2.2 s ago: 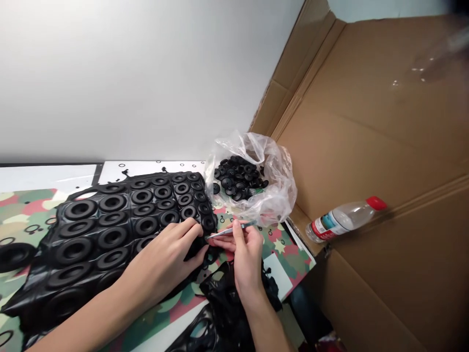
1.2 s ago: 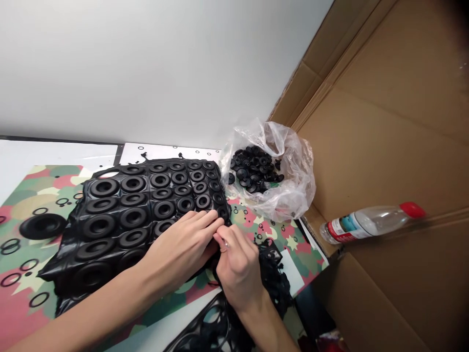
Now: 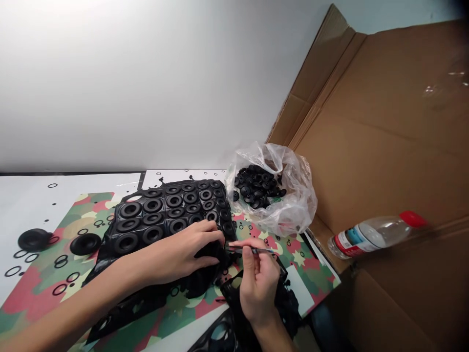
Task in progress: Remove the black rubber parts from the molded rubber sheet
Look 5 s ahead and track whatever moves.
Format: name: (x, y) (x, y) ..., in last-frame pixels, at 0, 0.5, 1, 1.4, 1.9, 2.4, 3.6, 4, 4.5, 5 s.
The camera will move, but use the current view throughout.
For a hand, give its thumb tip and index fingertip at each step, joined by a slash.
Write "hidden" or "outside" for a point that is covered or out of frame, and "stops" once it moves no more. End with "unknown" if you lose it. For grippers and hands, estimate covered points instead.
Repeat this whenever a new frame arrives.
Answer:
blue and silver tweezers: (253, 250) (242, 246) (249, 244) (246, 246) (245, 253) (244, 248) (241, 247) (244, 246) (243, 246) (248, 244)
molded black rubber sheet: (161, 240) (164, 242) (163, 240) (165, 245) (164, 245) (167, 243) (166, 249) (171, 246) stops
large black rubber disc part: hidden hidden hidden hidden hidden hidden (200, 221) (156, 192) (113, 223) (46, 271)
left hand: (217, 259)/(223, 252) (215, 254)/(222, 254) (213, 237)/(208, 243) (212, 221)/(201, 228) (212, 218)/(204, 226) (214, 245)/(221, 250) (214, 215)/(215, 221) (172, 184)/(170, 188) unknown
right hand: (249, 247)/(236, 248) (241, 242)/(231, 251) (244, 239)/(238, 255) (242, 243)/(234, 258) (240, 248)/(231, 260) (241, 242)/(233, 247) (238, 237)/(232, 252) (246, 236)/(238, 250) (244, 235)/(236, 244) (249, 233)/(241, 244)

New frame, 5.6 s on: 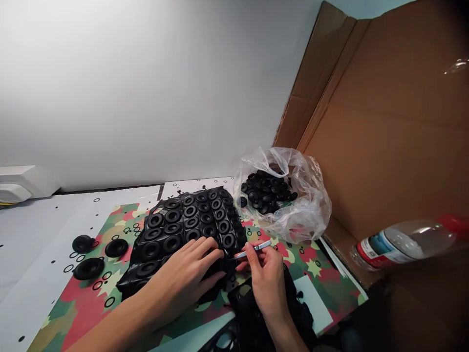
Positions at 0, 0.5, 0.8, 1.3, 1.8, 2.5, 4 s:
blue and silver tweezers: (252, 250) (251, 252) (232, 279) (230, 278) (248, 269) (244, 275) (251, 245)
left hand: (219, 271)/(222, 264) (219, 268)/(223, 262) (220, 269)/(215, 278) (214, 263)/(218, 268) (215, 263)/(220, 261) (211, 264)/(220, 266) (198, 269)/(209, 267)
right hand: (247, 240)/(245, 249) (243, 246)/(240, 255) (225, 267)/(218, 277) (229, 267)/(217, 273) (242, 267)/(231, 266) (239, 269)/(227, 271) (248, 237)/(245, 249)

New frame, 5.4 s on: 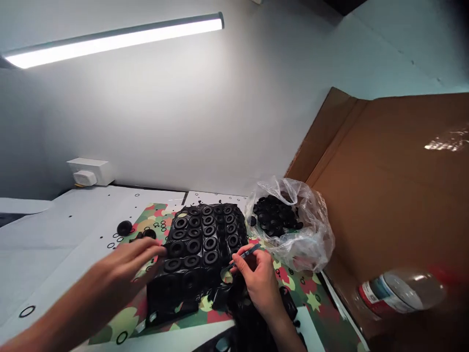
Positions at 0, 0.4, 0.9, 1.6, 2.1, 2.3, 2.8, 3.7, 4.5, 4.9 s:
blue and silver tweezers: (245, 254) (242, 255) (241, 256) (232, 261) (217, 272) (217, 273) (240, 255) (246, 266) (250, 268) (240, 261)
molded black rubber sheet: (198, 256) (200, 251) (200, 250) (203, 249) (202, 245) (204, 243) (202, 248) (204, 251) (208, 259) (208, 259)
right hand: (233, 251)/(235, 258) (231, 255)/(231, 262) (230, 254)/(234, 260) (226, 261)/(220, 271) (217, 274)/(209, 276) (219, 273)/(211, 277) (235, 256)/(229, 262) (241, 267)/(234, 275) (240, 265)/(238, 273) (232, 258)/(233, 267)

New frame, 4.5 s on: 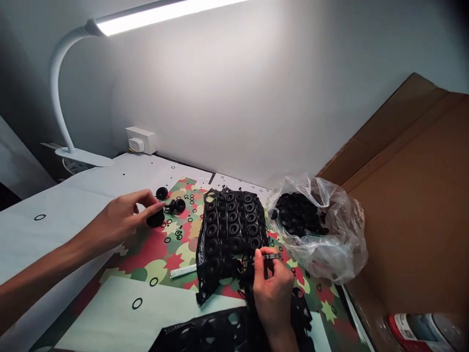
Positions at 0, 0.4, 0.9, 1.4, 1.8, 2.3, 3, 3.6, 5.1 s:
blue and silver tweezers: (268, 257) (259, 248) (254, 250) (258, 250) (252, 251) (251, 252) stops
left hand: (165, 202)/(154, 209) (159, 208)/(157, 206) (223, 271)/(231, 267) (212, 277)/(220, 272) (213, 275)/(210, 278) (211, 272)/(211, 278) (211, 271)/(213, 279) (221, 267)/(227, 259) (215, 266)/(213, 274)
right hand: (259, 252)/(255, 259) (253, 243)/(251, 252) (249, 242)/(248, 250) (254, 242)/(252, 249) (244, 245)/(243, 254) (244, 245)/(245, 255) (239, 247)/(245, 259) (245, 243)/(249, 253) (242, 244)/(244, 255)

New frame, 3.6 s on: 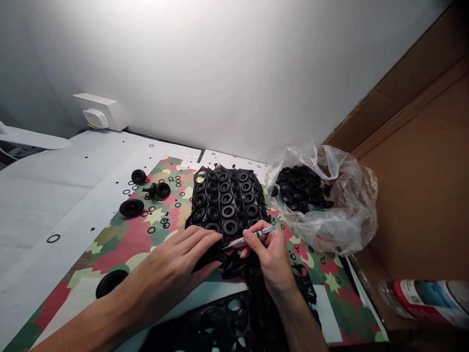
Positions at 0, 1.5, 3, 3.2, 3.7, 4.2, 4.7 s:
blue and silver tweezers: (249, 238) (245, 238) (242, 268) (251, 242) (247, 235) (248, 239) (232, 274)
left hand: (215, 257)/(221, 247) (208, 255)/(206, 264) (213, 254)/(225, 242) (209, 250)/(219, 243) (208, 249)/(214, 244) (207, 255)/(214, 248) (205, 253)/(213, 247)
right hand: (242, 228)/(247, 237) (237, 229)/(242, 239) (228, 255)/(215, 255) (238, 238)/(232, 244) (241, 224)/(241, 233) (234, 233)/(231, 238) (227, 254)/(213, 253)

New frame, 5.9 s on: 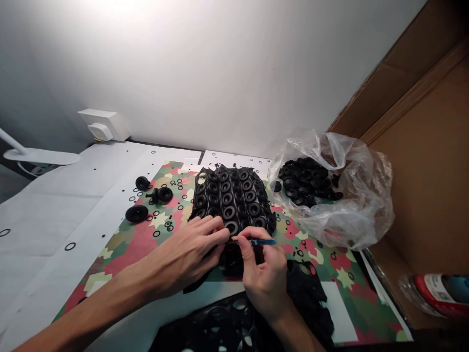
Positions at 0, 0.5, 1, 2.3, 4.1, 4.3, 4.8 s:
blue and silver tweezers: (255, 242) (257, 239) (255, 236) (250, 240) (257, 234) (267, 233) (243, 242)
black rubber disc part: hidden hidden hidden hidden (136, 191) (146, 222) (144, 225)
left hand: (224, 241)/(220, 253) (220, 238)/(211, 252) (219, 244)/(215, 254) (211, 245)/(214, 255) (150, 186)/(141, 198) (157, 206)/(146, 219) (201, 264)/(205, 255)
right hand: (245, 238)/(237, 241) (247, 237)/(240, 239) (242, 230)/(239, 238) (242, 237)/(232, 237) (249, 226)/(245, 234) (264, 224)/(256, 229) (235, 234)/(235, 241)

